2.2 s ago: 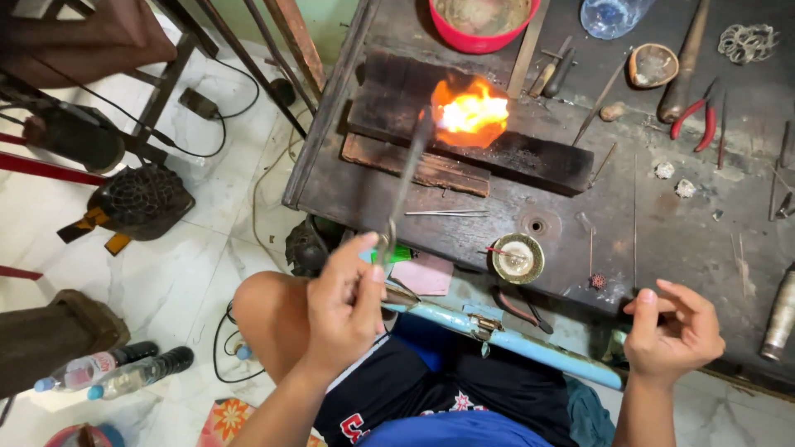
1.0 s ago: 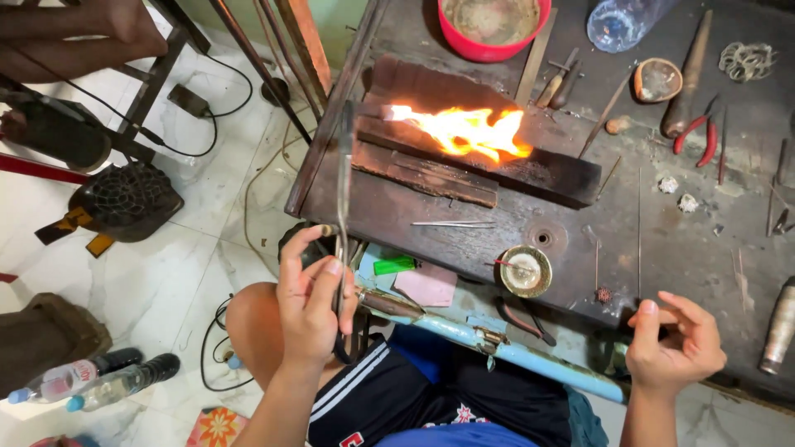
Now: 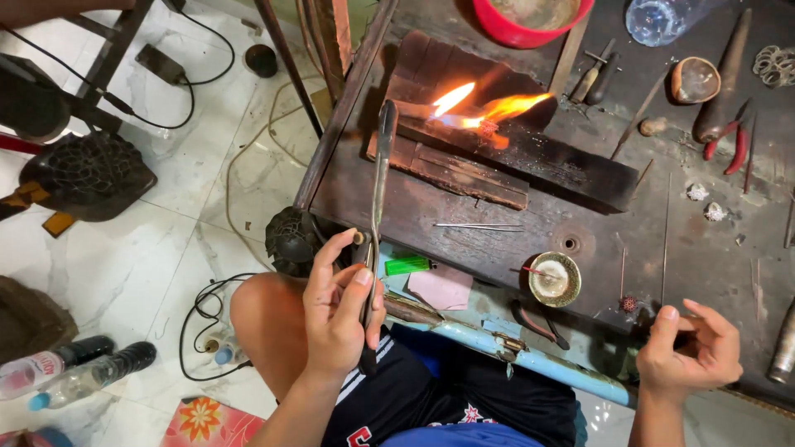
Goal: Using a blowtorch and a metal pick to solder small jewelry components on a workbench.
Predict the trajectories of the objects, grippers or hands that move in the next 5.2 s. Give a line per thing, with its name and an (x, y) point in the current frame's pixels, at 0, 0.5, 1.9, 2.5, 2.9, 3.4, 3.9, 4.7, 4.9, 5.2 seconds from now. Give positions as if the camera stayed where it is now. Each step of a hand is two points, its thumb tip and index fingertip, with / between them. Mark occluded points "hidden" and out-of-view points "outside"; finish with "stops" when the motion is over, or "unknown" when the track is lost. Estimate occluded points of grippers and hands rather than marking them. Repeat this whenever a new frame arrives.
left hand: (362, 274)/(358, 234) (367, 271)/(361, 230) (356, 275)/(354, 239) (360, 272)/(356, 232) (362, 271)/(360, 231) (357, 275)/(353, 238) (362, 268)/(359, 229) (352, 259)/(347, 217) stops

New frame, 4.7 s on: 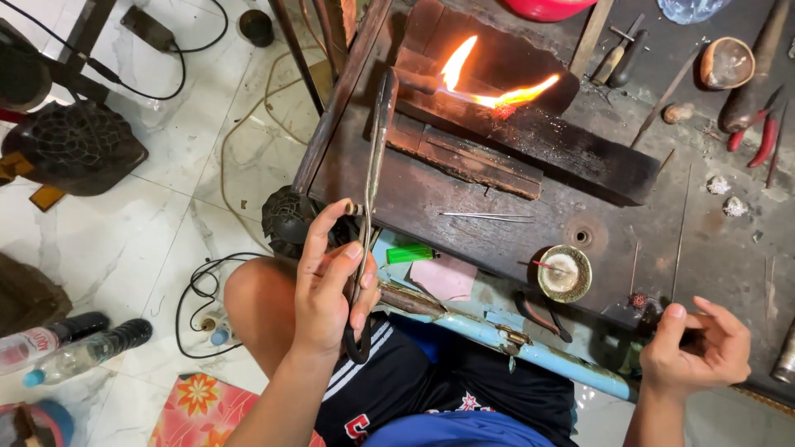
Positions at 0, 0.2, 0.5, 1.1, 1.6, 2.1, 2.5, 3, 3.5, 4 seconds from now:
metal blowtorch: (369, 201) (371, 202) (373, 202) (359, 203) (364, 205) (369, 207) (375, 207) (373, 208) (399, 212) (538, 279)
left hand: (353, 249)/(349, 204) (355, 249)/(351, 206) (356, 251)/(352, 207) (342, 256)/(336, 211) (348, 257)/(343, 214) (351, 260)/(347, 214) (354, 261)/(352, 218) (354, 260)/(350, 216) (376, 268)/(372, 227) (497, 329)/(540, 306)
right hand: (682, 303)/(699, 302) (683, 303)/(698, 302) (683, 304)/(700, 302) (683, 304)/(698, 301) (684, 303)/(698, 301) (682, 305)/(698, 303) (682, 303)/(698, 301) (680, 305)/(699, 303) (683, 305)/(700, 304) (692, 320)/(706, 316)

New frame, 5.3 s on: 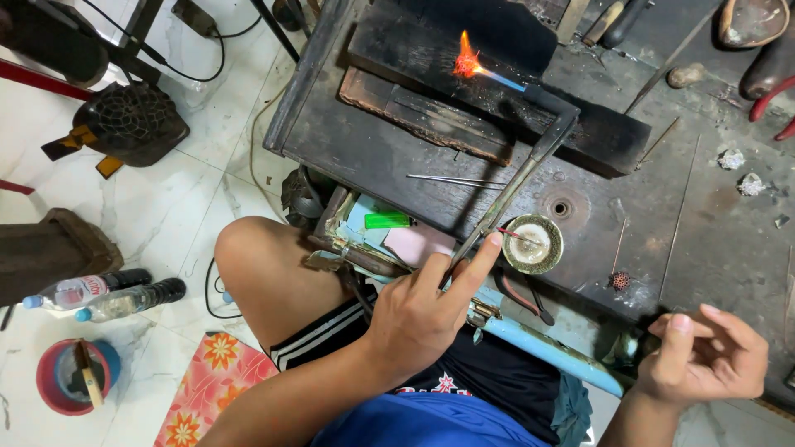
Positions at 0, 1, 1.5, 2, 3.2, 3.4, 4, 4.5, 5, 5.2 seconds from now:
left hand: (458, 269)/(495, 241) (454, 272)/(490, 252) (453, 269)/(492, 245) (454, 266)/(487, 241) (454, 263)/(488, 237) (452, 262)/(488, 237) (448, 255)/(485, 230) stops

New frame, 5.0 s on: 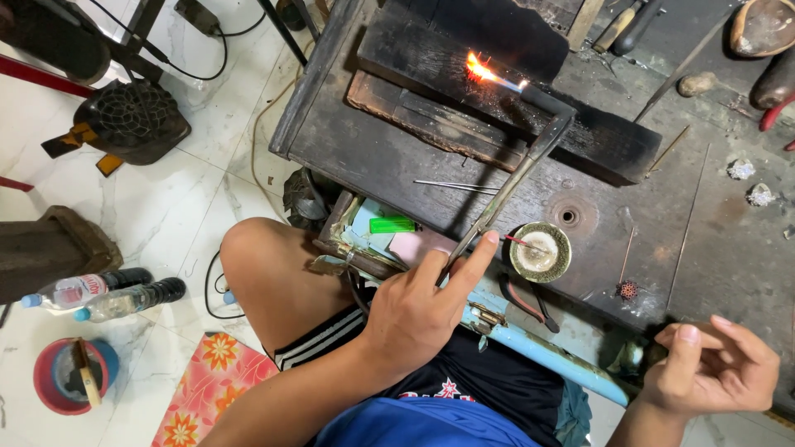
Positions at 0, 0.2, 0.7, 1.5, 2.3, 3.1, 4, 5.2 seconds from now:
metal blowtorch: (487, 216) (488, 215) (487, 218) (494, 238) (487, 222) (487, 219) (485, 217) (480, 213)
left hand: (455, 263)/(492, 238) (454, 263)/(490, 238) (454, 262)/(492, 240) (459, 277)/(496, 265) (454, 265)/(490, 247) (456, 260)/(490, 242) (444, 264)/(487, 241) (447, 262)/(480, 237)

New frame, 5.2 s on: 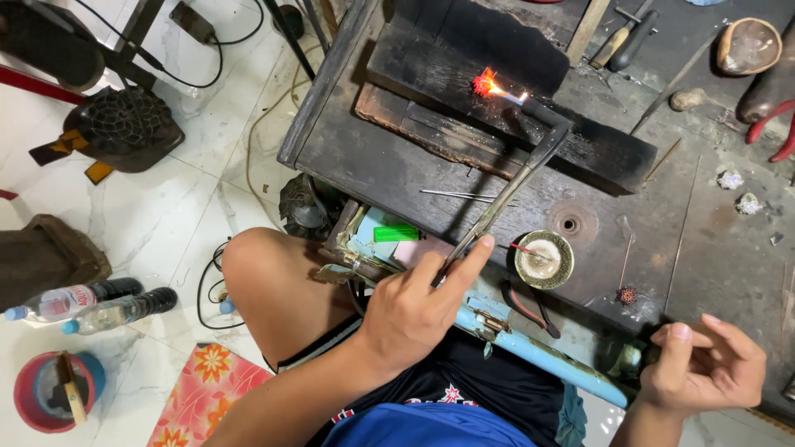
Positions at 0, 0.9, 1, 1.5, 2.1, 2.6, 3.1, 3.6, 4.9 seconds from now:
metal blowtorch: (487, 220) (284, 20) (287, 54) hidden hidden hidden hidden hidden hidden
steel tweezers: (465, 195) (465, 195) (465, 195) (465, 195) (465, 195) (464, 137) (463, 61) (462, 61) (580, 158)
small filigree jewelry piece: (484, 86) (484, 86) (484, 86) (484, 86) (484, 86) (484, 86) (484, 86) (486, 87) (648, 212)
light blue workbench drawer: (487, 310) (487, 310) (487, 310) (487, 310) (496, 309) (478, 337) (492, 336) stops
left hand: (454, 268)/(488, 244) (289, 44)/(315, 27) (293, 59)/(305, 60) (318, 69)/(322, 72) (225, 117)/(219, 118) (436, 174)/(466, 166) (427, 45)/(446, 59) (413, 50)/(441, 66) (588, 139)/(593, 159)
right hand: (687, 321)/(708, 318) (677, 312)/(697, 308) (677, 311)/(696, 307) (680, 306)/(700, 303) (512, 371)/(523, 336) (488, 425)/(490, 404) (600, 371)/(605, 368) (600, 368)/(603, 368) (607, 370)/(610, 367)

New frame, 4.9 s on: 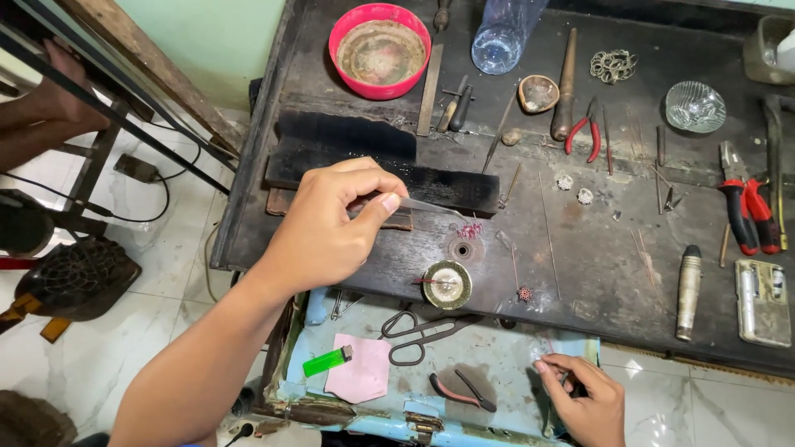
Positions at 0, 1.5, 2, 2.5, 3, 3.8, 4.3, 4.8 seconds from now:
steel tweezers: (420, 205) (410, 235) (404, 243) (409, 215) (391, 206) (401, 215) (433, 170) (380, 155)
small filigree jewelry piece: (468, 230) (469, 220) (457, 226) (446, 188) (411, 178) (401, 166) (397, 174) (347, 170)
left hand: (394, 196)/(406, 207) (389, 241)/(391, 241) (379, 248)/(379, 252) (391, 222)/(390, 228) (375, 220)/(378, 222) (399, 251)/(384, 243) (331, 241)/(332, 237) (319, 237)/(324, 229)
right hand: (542, 366)/(544, 362) (541, 364)/(544, 362) (541, 365)/(544, 362) (509, 359)/(507, 346) (388, 227)/(387, 226) (407, 211)/(402, 211) (436, 174)/(433, 166) (381, 154)/(385, 152)

